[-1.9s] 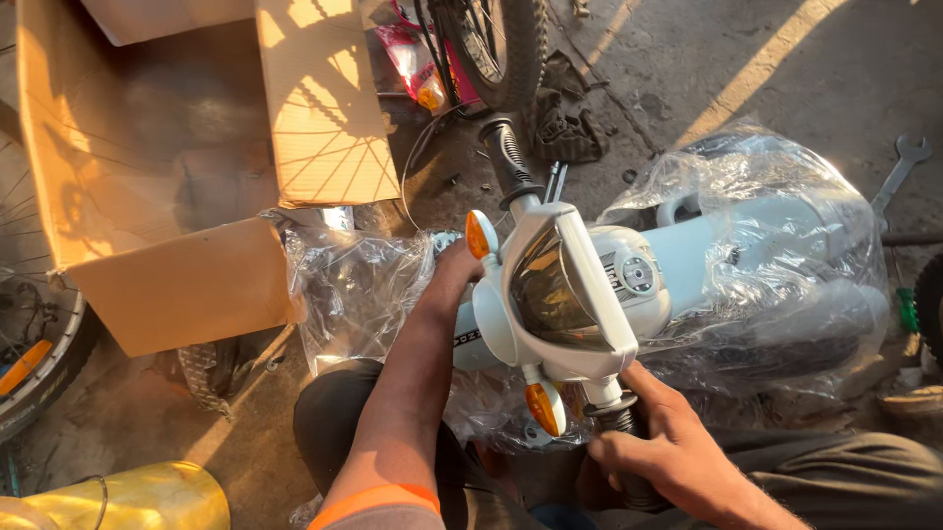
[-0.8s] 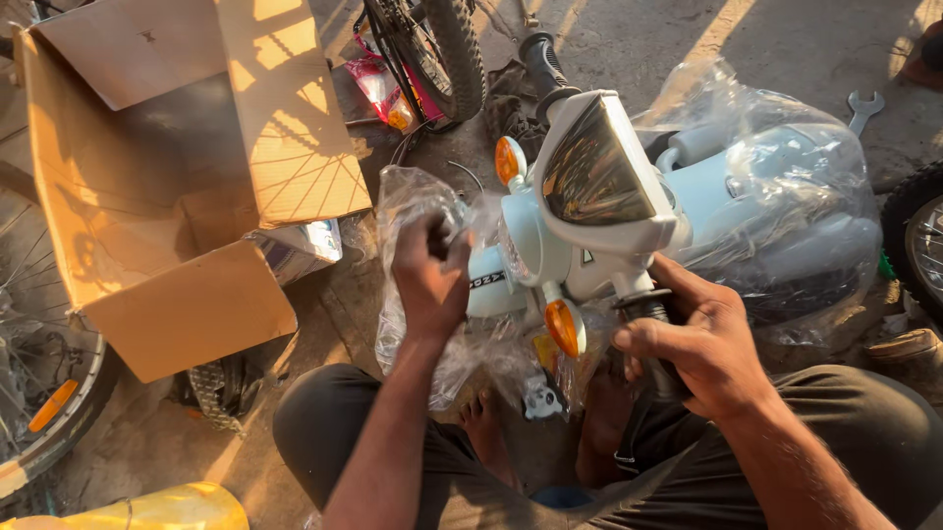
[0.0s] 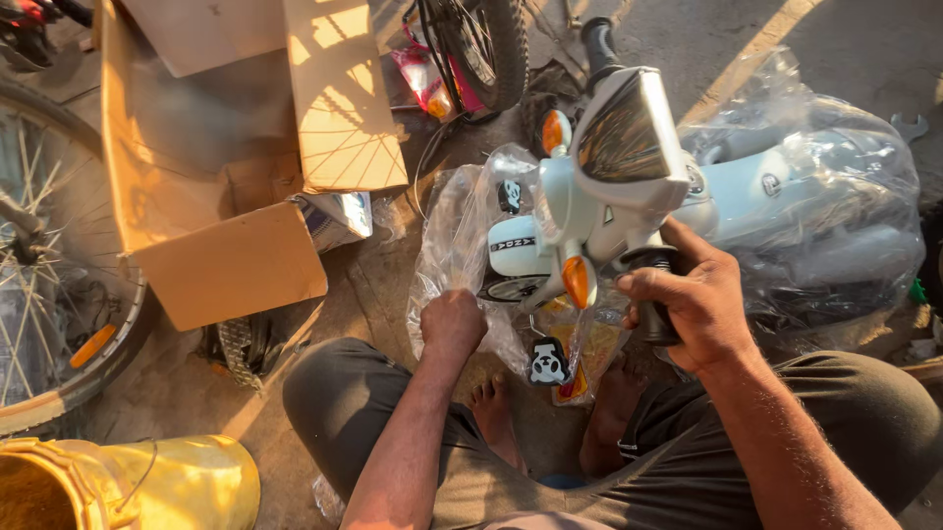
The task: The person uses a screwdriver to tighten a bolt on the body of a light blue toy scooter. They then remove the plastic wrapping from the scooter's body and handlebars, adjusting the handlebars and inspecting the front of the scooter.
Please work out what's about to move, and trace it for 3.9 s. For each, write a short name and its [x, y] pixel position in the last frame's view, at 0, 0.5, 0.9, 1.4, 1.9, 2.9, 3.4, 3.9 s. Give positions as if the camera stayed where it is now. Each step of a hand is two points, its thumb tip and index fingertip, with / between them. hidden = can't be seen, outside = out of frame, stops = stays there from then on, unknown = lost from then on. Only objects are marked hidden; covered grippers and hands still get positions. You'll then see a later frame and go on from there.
light blue toy scooter: [693, 209] [704, 205] [728, 201] [694, 210] [688, 201] [688, 221] [637, 200] [631, 193]
clear plastic wrapping bag: [803, 213] [811, 216] [825, 209] [800, 211] [804, 221] [817, 208] [781, 205] [761, 220]
left hand: [478, 313]/[467, 314] [571, 343]/[571, 323] [583, 397]/[553, 408] [575, 357]/[589, 368] [559, 377]/[567, 390] [535, 194]/[526, 183] [521, 66]/[516, 75] [496, 75]/[490, 79]
right hand: [625, 286]/[628, 220] [630, 260]/[635, 206] [646, 229]/[651, 173] [595, 249]/[606, 191] [653, 249]/[637, 248] [605, 288]/[590, 298] [578, 287]/[571, 288] [521, 363]/[527, 316]

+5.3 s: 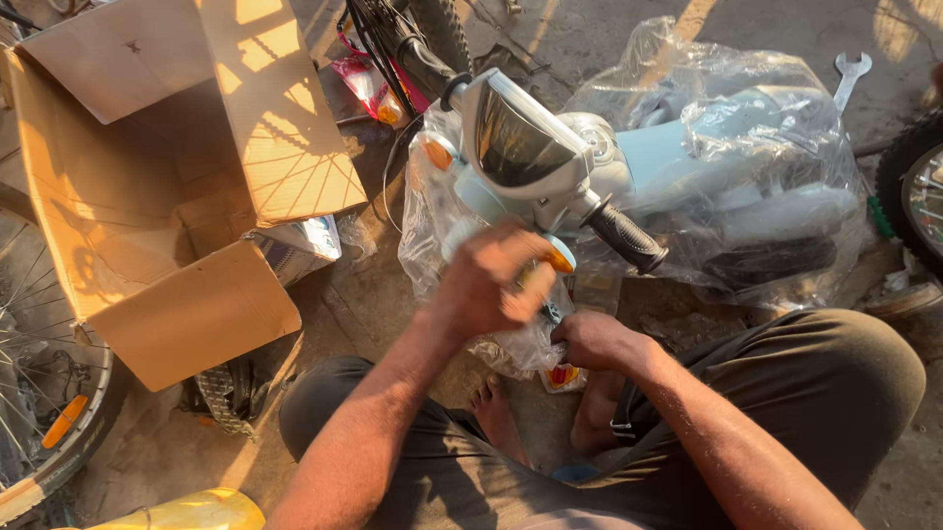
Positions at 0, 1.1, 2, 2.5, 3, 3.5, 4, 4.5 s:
clear plastic wrapping bag: [715, 184] [701, 184] [706, 190] [711, 192] [714, 192] [707, 205] [680, 240] [690, 153]
left hand: [544, 277]/[542, 242] [530, 357]/[525, 349] [537, 380]/[540, 368] [499, 305]/[499, 290] [464, 319]/[457, 294] [419, 262]/[418, 268] [369, 130]/[356, 127] [436, 137]/[420, 133]
right hand: [569, 357]/[557, 347] [537, 327]/[541, 316] [510, 336]/[518, 331] [518, 303]/[518, 303] [527, 297]/[536, 292] [544, 310]/[539, 292] [574, 181]/[576, 165] [523, 116]/[524, 102]

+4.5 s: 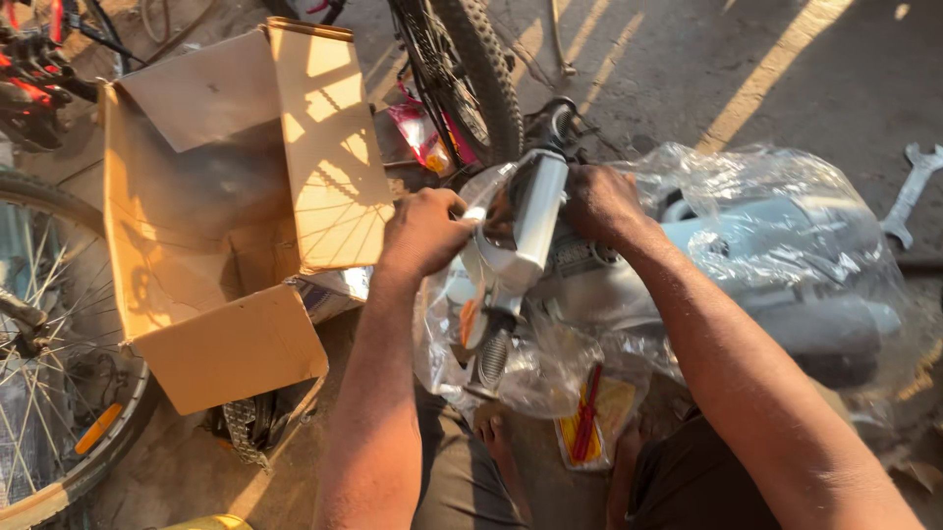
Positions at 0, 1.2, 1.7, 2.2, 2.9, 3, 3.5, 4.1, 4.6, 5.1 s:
clear plastic wrapping bag: [737, 265] [770, 256] [762, 257] [764, 250] [738, 243] [732, 236] [736, 236] [734, 242] [737, 235] [753, 241]
left hand: [475, 223]/[460, 214] [528, 98]/[510, 104] [501, 78]/[495, 89] [489, 96]/[476, 89] [490, 88]/[484, 94] [501, 92]/[504, 96] [506, 88]/[503, 87] [517, 76]/[507, 87] [481, 69]/[480, 89] [483, 110]/[471, 122]
right hand: [564, 199]/[567, 184] [587, 87]/[580, 82] [582, 75]/[578, 85] [598, 69]/[598, 63] [518, 136]/[567, 66] [516, 135]/[563, 72] [552, 113]/[554, 112] [561, 72]/[556, 83] [528, 74]/[537, 72] [544, 128]/[547, 132]

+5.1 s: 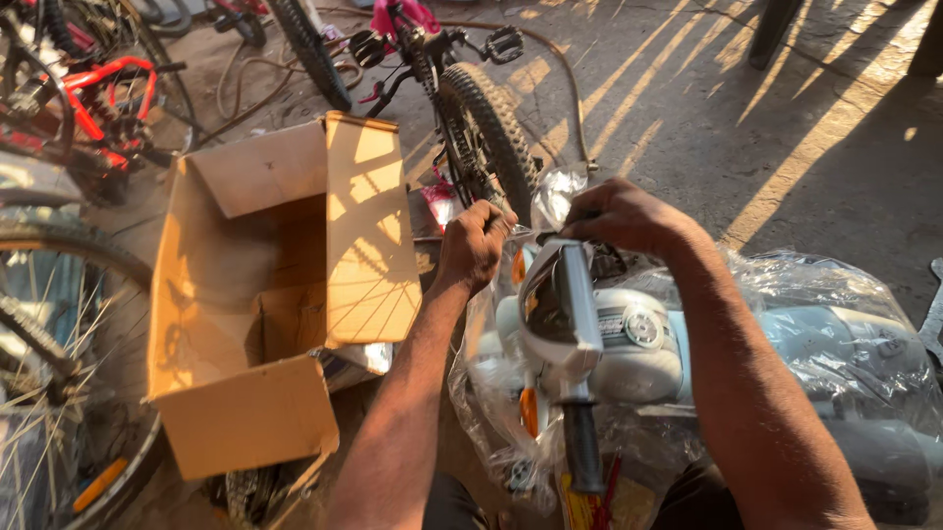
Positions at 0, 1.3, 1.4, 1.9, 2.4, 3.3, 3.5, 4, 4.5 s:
light blue toy scooter: [645, 350] [645, 350] [645, 350] [645, 350] [645, 350] [658, 373] [622, 354] [662, 373] [674, 388]
clear plastic wrapping bag: [774, 361] [773, 410] [779, 413] [778, 395] [789, 416] [796, 409] [764, 405] [805, 421] [772, 413]
left hand: [512, 210]/[500, 218] [585, 502]/[581, 508] [599, 498]/[596, 499] [671, 489]/[630, 439] [552, 481]/[565, 418] [618, 405]/[603, 363] [632, 422]/[627, 352] [624, 422]/[636, 398] [595, 412]/[594, 413]
right hand: [568, 231]/[571, 232] [611, 505]/[610, 481] [625, 513]/[621, 494] [633, 401]/[628, 396] [567, 423]/[573, 412] [674, 312]/[676, 313] [627, 344]/[631, 344] [660, 320]/[659, 305] [621, 429]/[611, 374]

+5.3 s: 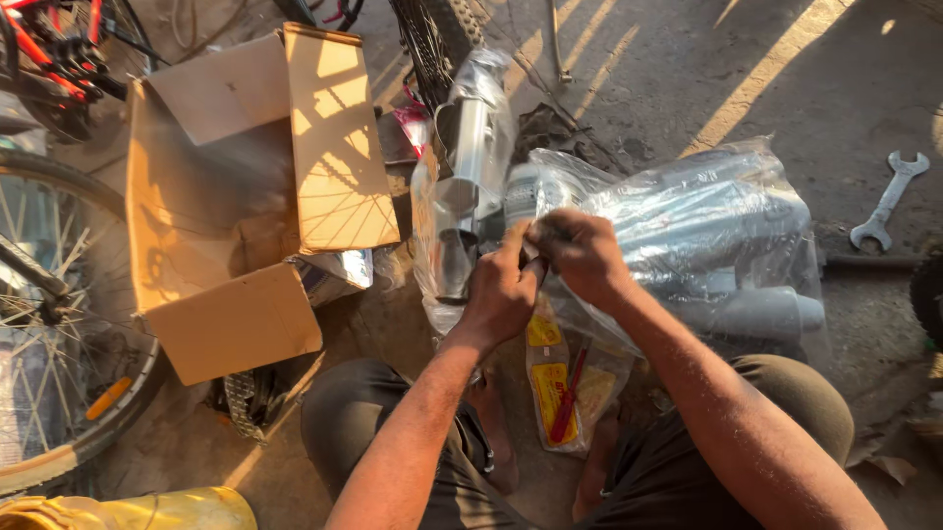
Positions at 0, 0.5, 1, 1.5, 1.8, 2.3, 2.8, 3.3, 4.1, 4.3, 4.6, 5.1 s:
light blue toy scooter: [567, 203] [559, 232] [559, 232] [559, 232] [559, 232] [559, 232] [559, 232] [559, 232] [623, 226] [639, 229] [618, 229] [586, 227]
left hand: [535, 263]/[532, 228] [492, 302]/[454, 296] [486, 283]/[476, 288] [491, 260]/[503, 260] [475, 245]/[507, 248] [492, 301]/[490, 262] [536, 274]/[507, 223] [544, 247]/[543, 243] [540, 237]/[529, 242] [553, 237]/[550, 220] [550, 244]/[544, 235] [511, 290]/[504, 290]
right hand: [534, 239]/[532, 241] [561, 214]/[561, 206] [541, 235]/[542, 222] [520, 275]/[515, 252] [502, 289]/[510, 258] [509, 269]/[514, 262] [533, 217]/[525, 210] [528, 244]/[522, 231] [514, 288]/[510, 281] [512, 286]/[517, 281] [529, 305]/[544, 295] [550, 292]/[543, 279]

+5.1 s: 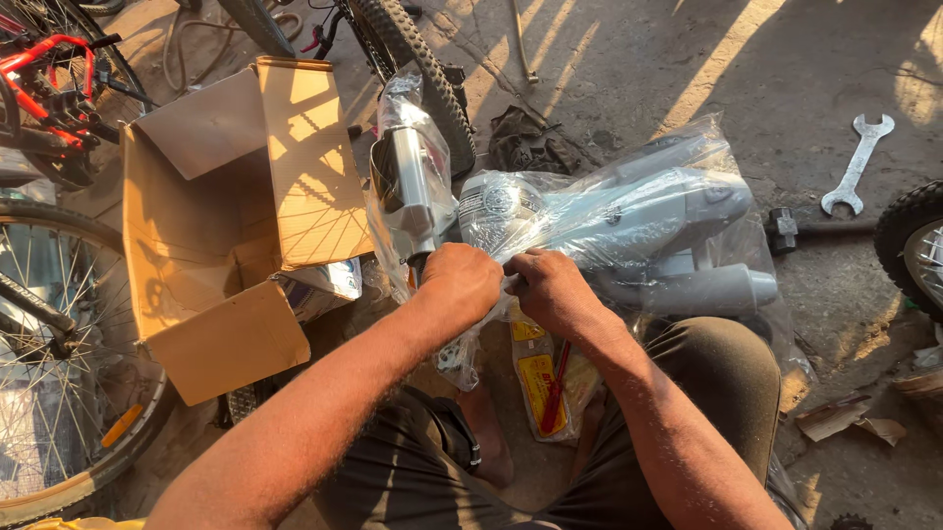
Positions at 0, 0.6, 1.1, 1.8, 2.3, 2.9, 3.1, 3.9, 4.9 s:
light blue toy scooter: [523, 218] [532, 219] [510, 229] [502, 231] stops
clear plastic wrapping bag: [626, 233] [630, 236] [598, 252] [593, 261] [592, 257] [593, 251] [599, 249] [594, 261] [595, 257]
left hand: [481, 286]/[476, 286] [509, 252]/[501, 263] [440, 277]/[438, 278] [478, 305]/[475, 306] [469, 304]/[481, 290] [481, 308]/[463, 283] [471, 299]/[462, 288] [468, 294]/[466, 287] [474, 285]/[483, 285]
right hand: [516, 285]/[508, 273] [527, 280]/[525, 279] [464, 301]/[464, 297] [482, 292]/[486, 287] [478, 309]/[483, 301] [476, 283]/[469, 277] [471, 278]/[462, 271] [498, 330]/[481, 326] [487, 292]/[494, 304]

